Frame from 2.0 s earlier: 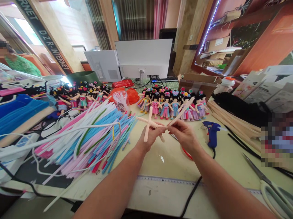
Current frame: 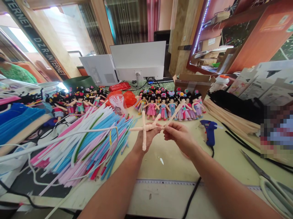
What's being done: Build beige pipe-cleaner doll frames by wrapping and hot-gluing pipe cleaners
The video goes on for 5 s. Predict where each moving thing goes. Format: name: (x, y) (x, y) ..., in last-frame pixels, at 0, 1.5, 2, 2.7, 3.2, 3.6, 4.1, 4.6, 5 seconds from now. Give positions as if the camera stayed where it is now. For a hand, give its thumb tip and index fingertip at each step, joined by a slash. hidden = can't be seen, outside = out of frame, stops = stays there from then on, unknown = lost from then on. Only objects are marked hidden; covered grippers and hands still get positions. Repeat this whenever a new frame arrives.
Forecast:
beige pipe-cleaner doll frame: (149, 127) (150, 126) (153, 122) (150, 126) (150, 126) (151, 126) (150, 125) (148, 127) (148, 128)

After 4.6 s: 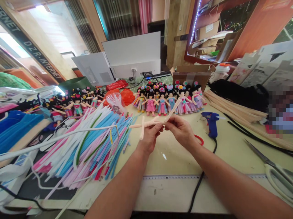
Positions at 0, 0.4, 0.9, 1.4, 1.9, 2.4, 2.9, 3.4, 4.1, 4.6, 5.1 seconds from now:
beige pipe-cleaner doll frame: (147, 124) (147, 125) (147, 124) (148, 122) (146, 124) (147, 122) (148, 122) (148, 123) (152, 119) (146, 121) (146, 122)

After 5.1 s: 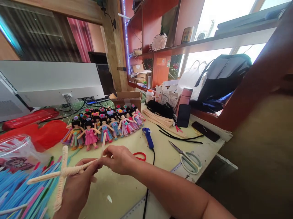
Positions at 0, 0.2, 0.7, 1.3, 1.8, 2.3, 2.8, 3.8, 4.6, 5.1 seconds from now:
beige pipe-cleaner doll frame: (70, 171) (67, 171) (70, 168) (68, 171) (80, 172) (74, 174) (77, 173) (83, 168) (78, 171) (78, 171)
left hand: (103, 159)/(97, 162) (102, 161)/(96, 162) (100, 157)/(94, 160) (101, 161)/(95, 162) (99, 167)/(97, 168) (98, 169)/(99, 167) (101, 165)/(100, 165) (104, 161)/(101, 164) (102, 163)/(103, 167) (104, 163)/(103, 167)
right hand: (98, 165)/(101, 162) (134, 159)/(134, 156) (187, 109)/(192, 109) (192, 102)/(193, 101) (102, 166)/(106, 160) (95, 167)/(107, 164) (96, 164)/(107, 165) (102, 159)/(111, 161) (104, 162)/(109, 166) (99, 164)/(109, 166)

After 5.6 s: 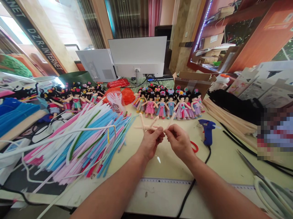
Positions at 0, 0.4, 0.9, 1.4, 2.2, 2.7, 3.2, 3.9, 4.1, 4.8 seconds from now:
beige pipe-cleaner doll frame: (148, 128) (148, 127) (147, 126) (151, 128) (149, 129) (149, 130) (150, 125) (148, 124) (148, 123) (145, 122)
left hand: (165, 127)/(161, 133) (165, 129)/(161, 131) (168, 132)/(162, 132) (164, 136)/(166, 127) (165, 131)/(161, 133) (165, 133)/(161, 134) (162, 126)/(162, 130) (165, 128)/(161, 132) (166, 129)/(162, 133) (160, 124)/(158, 128)
right hand: (164, 131)/(167, 135) (163, 129)/(166, 135) (165, 131)/(169, 136) (169, 126)/(172, 130) (166, 129)/(168, 134) (165, 133)/(167, 137) (167, 129)/(169, 133) (164, 131)/(166, 135) (164, 132)/(167, 135) (182, 138)/(179, 133)

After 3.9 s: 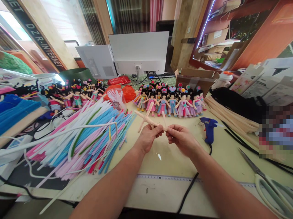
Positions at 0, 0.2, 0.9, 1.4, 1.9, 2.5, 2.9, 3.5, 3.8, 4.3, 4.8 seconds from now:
beige pipe-cleaner doll frame: (149, 121) (149, 121) (146, 119) (143, 118) (142, 115) (143, 116) (144, 117) (145, 118) (147, 119) (148, 120) (153, 121)
red-handled scissors: (184, 150) (184, 150) (184, 150) (182, 136) (178, 139) stops
large white-handled scissors: (262, 178) (262, 178) (262, 178) (262, 178) (262, 178) (265, 180) (279, 192) (179, 150) (176, 147) (176, 146) (177, 151)
left hand: (166, 126)/(162, 130) (167, 127)/(163, 130) (161, 121)/(159, 126) (157, 120)/(155, 123) (155, 119)/(153, 120) (154, 121)/(156, 121) (157, 122)/(156, 123) (161, 123)/(157, 123) (163, 124)/(160, 124) (163, 125)/(160, 125) (164, 129)/(162, 129)
right hand: (165, 129)/(167, 133) (165, 130)/(168, 133) (183, 136)/(180, 131) (183, 139)/(176, 131) (194, 144)/(190, 142) (272, 191)/(269, 187) (273, 198)/(257, 181) (172, 167)/(171, 139) (168, 158)/(169, 138) (169, 153)/(167, 140) (170, 155)/(166, 148)

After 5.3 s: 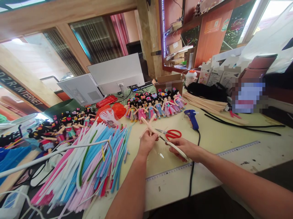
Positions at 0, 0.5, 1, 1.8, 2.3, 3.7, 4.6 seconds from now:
beige pipe-cleaner doll frame: (151, 127) (142, 126) (143, 127) (141, 127) (142, 127) (147, 126) (151, 126)
large white-handled scissors: (172, 145) (191, 144) (202, 143) (221, 141) stops
left hand: (158, 135)/(156, 135) (156, 130)/(154, 131) (156, 129)/(154, 130) (154, 126)/(150, 130) (155, 126)/(151, 130) (152, 125)/(155, 127) (152, 125)/(153, 129)
right hand: (168, 152)/(165, 149) (189, 147)/(186, 142) unknown

